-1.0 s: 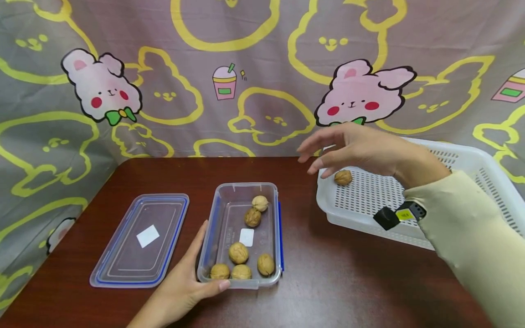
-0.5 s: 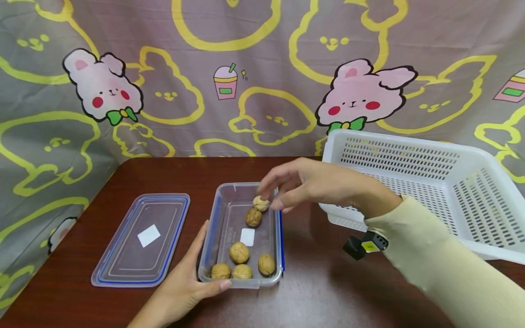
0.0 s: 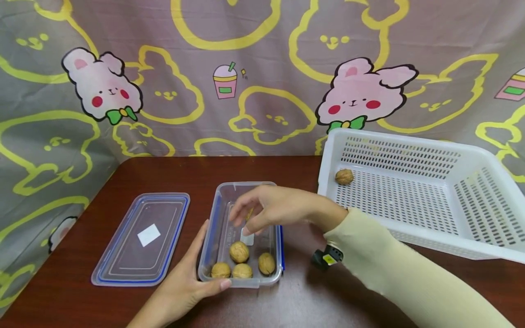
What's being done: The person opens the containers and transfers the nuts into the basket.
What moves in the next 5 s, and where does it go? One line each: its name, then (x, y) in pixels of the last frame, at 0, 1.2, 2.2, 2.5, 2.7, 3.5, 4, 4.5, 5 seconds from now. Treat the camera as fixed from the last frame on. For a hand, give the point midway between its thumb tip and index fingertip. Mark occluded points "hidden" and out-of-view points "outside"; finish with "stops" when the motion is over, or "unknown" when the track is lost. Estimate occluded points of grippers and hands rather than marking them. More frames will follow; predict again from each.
light brown walnut: (239, 252) (240, 253) (232, 250) (228, 243) (227, 237) (288, 172) (338, 145) (359, 148) (367, 167)
right hand: (236, 230) (227, 248) (229, 253) (225, 245) (224, 239) (283, 169) (336, 139) (358, 142) (364, 163)

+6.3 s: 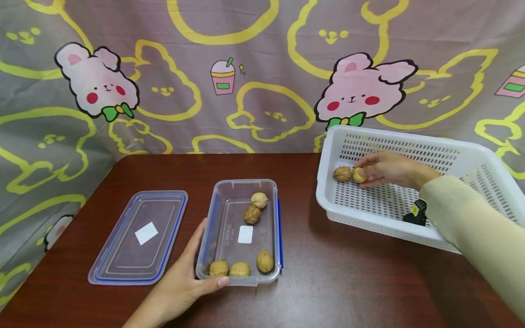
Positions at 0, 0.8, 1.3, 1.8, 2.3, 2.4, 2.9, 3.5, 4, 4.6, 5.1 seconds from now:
right hand: (356, 170) (358, 165) (359, 153) (340, 143) (305, 161) (294, 169) (254, 203) (227, 232) (221, 247) (219, 264) (226, 266)

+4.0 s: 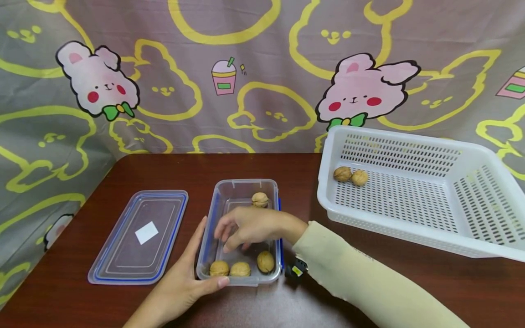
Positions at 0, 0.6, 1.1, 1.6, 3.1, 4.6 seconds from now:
light brown walnut: (219, 269) (219, 269) (218, 269) (218, 269) (217, 261) (354, 160)
right hand: (220, 248) (218, 265) (224, 267) (223, 269) (217, 264) (353, 156)

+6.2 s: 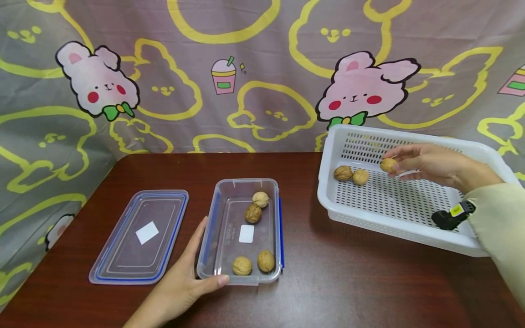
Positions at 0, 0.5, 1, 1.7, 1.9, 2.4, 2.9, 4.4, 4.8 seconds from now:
light brown walnut: (389, 166) (384, 173) (380, 174) stops
right hand: (386, 163) (382, 170) (378, 171) (376, 170) (379, 167) (382, 155) (365, 143) (241, 233) (236, 247)

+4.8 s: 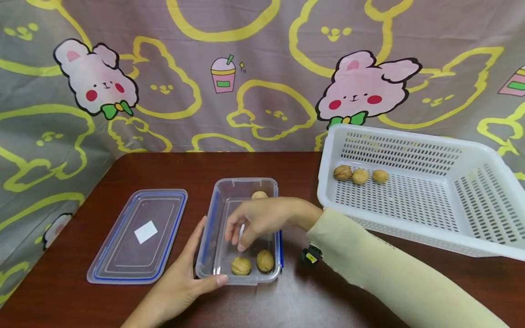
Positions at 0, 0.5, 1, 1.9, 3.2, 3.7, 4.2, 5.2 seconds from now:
pale oval walnut: (240, 265) (240, 265) (239, 267) (235, 267) (257, 211) (303, 180) (339, 165) (353, 168)
right hand: (235, 247) (233, 260) (235, 269) (230, 274) (252, 213) (298, 180) (336, 160) (352, 167)

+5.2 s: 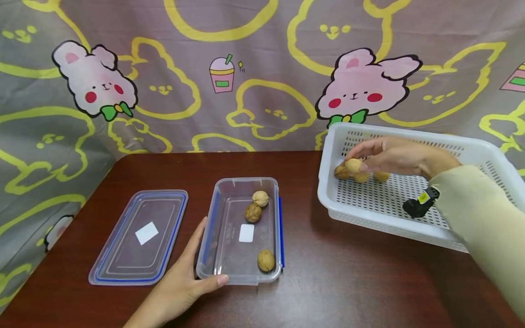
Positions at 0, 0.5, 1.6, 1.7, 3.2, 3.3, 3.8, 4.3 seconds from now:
pale oval walnut: (354, 167) (350, 181) (345, 188) (344, 189) (344, 189) (344, 189) (344, 189) hidden
right hand: (352, 166) (347, 182) (343, 183) (344, 182) (324, 161) (316, 167) (282, 198) (252, 232)

